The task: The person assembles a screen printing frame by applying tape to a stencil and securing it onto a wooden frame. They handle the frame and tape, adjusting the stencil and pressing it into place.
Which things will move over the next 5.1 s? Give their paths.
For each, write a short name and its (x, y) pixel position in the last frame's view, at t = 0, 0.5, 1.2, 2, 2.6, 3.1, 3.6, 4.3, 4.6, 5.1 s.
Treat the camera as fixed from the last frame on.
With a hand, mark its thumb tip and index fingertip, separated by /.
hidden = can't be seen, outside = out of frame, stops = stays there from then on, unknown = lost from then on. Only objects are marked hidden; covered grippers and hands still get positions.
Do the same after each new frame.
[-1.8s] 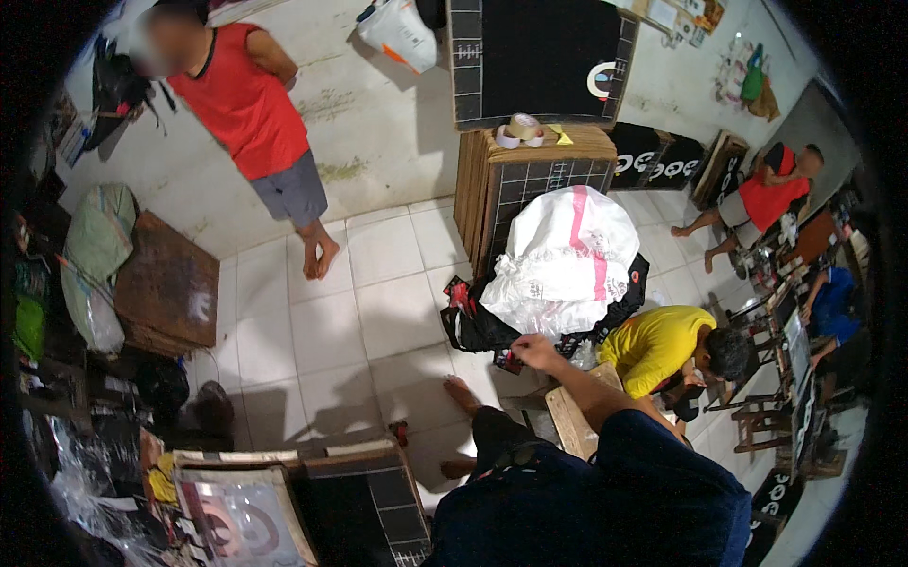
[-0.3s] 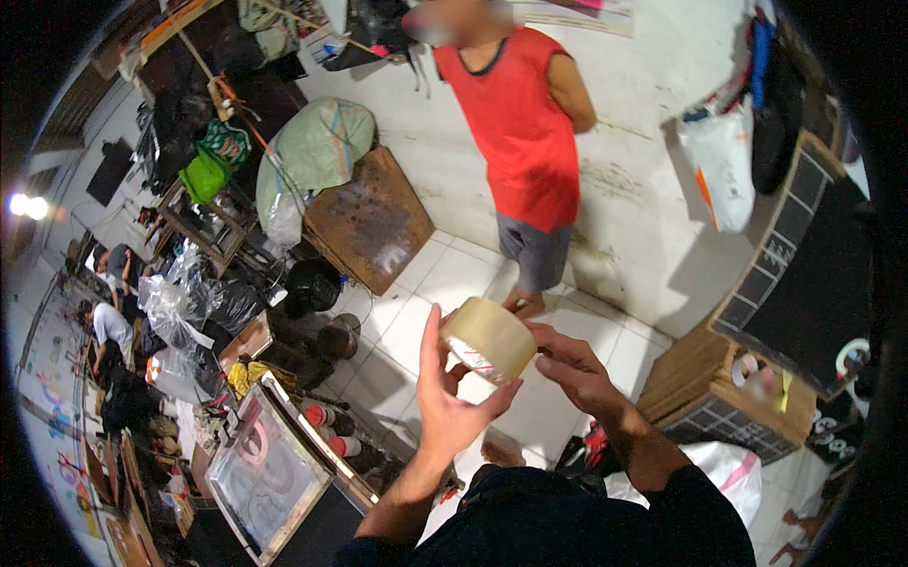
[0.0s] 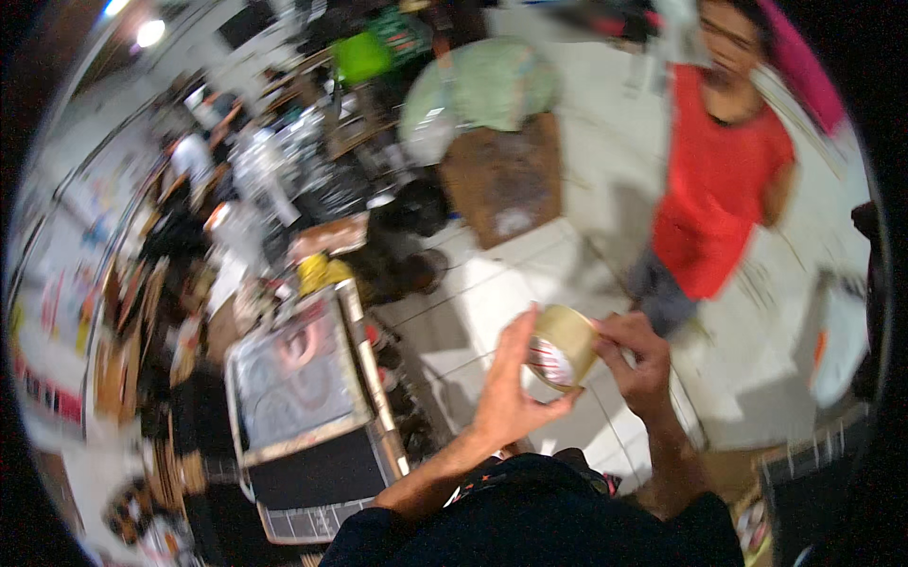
roll of clear packing tape: (560, 347) (439, 323) (343, 347) (339, 270) (333, 319) (328, 383) stops
strip of clear tape: hidden hidden hidden hidden (233, 439) (269, 377) (295, 338) stops
left hand: (572, 392)/(533, 304) (445, 332)/(393, 293) (309, 348)/(310, 351) (222, 420)/(223, 418) (206, 439)/(209, 440) (220, 423)/(223, 425) (267, 365)/(264, 365) (266, 351)/(258, 350) (265, 352)/(245, 363) (263, 354)/(244, 370)
right hand: (596, 344)/(592, 325) (440, 288)/(435, 284) (311, 336)/(301, 323) (301, 273)/(299, 270) (322, 321)/(304, 324) (302, 304)/(291, 287) (339, 309)/(333, 304) (338, 311)/(332, 301) (338, 313)/(332, 302) (336, 314)/(325, 305)

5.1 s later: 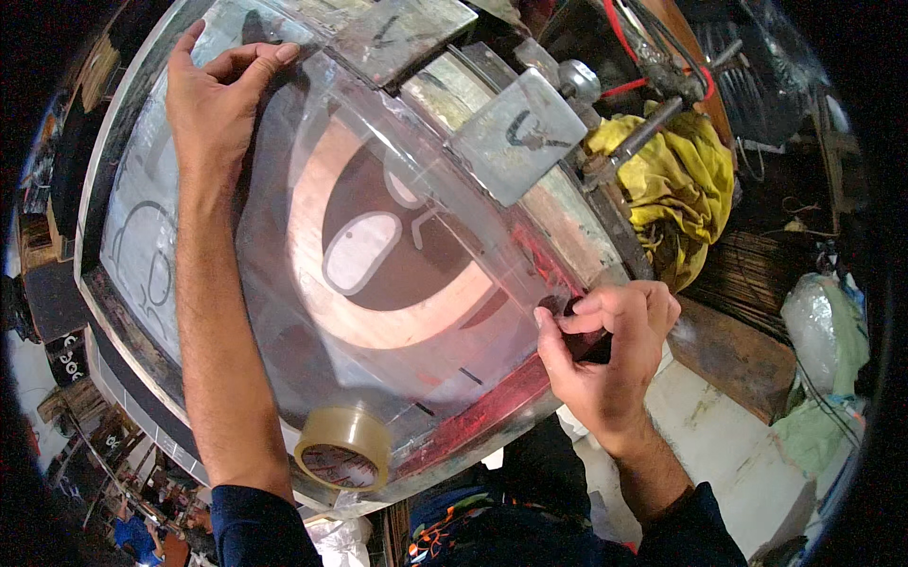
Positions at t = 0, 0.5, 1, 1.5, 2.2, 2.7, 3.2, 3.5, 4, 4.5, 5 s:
right hand: (554, 316)/(583, 308) (546, 315)/(572, 298) stops

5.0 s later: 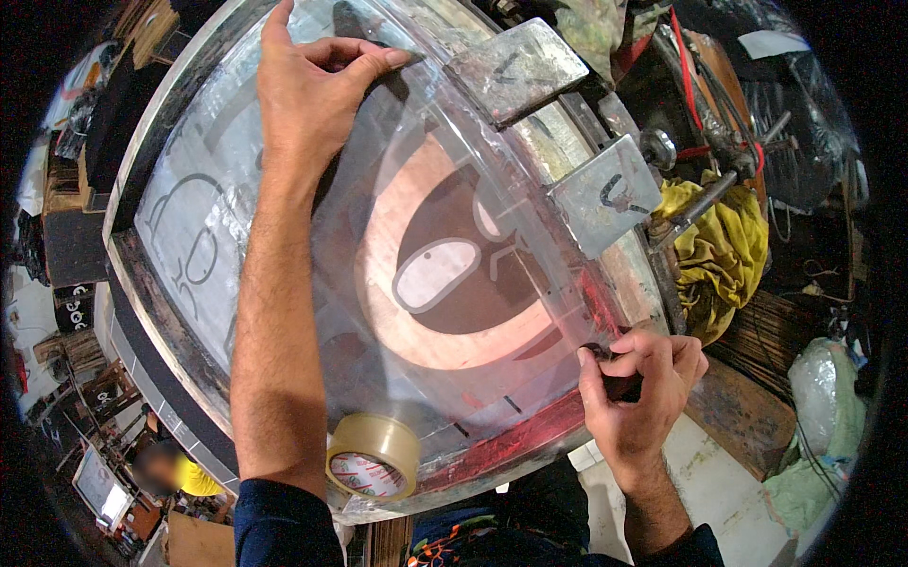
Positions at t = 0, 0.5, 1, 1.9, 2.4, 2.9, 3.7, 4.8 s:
strip of clear tape: (512, 196) (507, 196) (505, 197) (507, 201) (508, 200) (509, 191) (510, 188) (502, 214)
left hand: (388, 53)/(288, 8) (384, 53)/(286, 12) (386, 56)/(292, 15) (388, 57)/(292, 13) (389, 57)/(294, 13) (401, 59)/(295, 12) (402, 69)/(301, 10) (531, 355)/(554, 312)

